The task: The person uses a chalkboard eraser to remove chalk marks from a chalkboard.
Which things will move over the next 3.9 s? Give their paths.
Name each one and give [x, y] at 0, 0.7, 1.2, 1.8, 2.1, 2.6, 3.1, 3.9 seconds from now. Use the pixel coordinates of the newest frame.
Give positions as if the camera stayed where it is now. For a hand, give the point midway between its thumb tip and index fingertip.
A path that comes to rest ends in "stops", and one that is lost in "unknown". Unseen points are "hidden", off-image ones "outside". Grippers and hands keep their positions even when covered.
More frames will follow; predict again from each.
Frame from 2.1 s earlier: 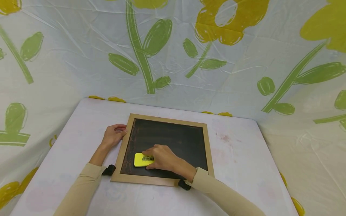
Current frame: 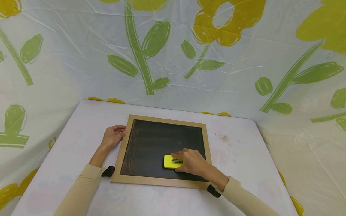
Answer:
yellow chalkboard eraser: [174, 161] [179, 159] [186, 154] [195, 146] [201, 144] [211, 140] [220, 138] [226, 139]
right hand: [178, 164] [184, 161] [190, 156] [200, 148] [206, 145] [216, 141] [225, 137] [231, 138]

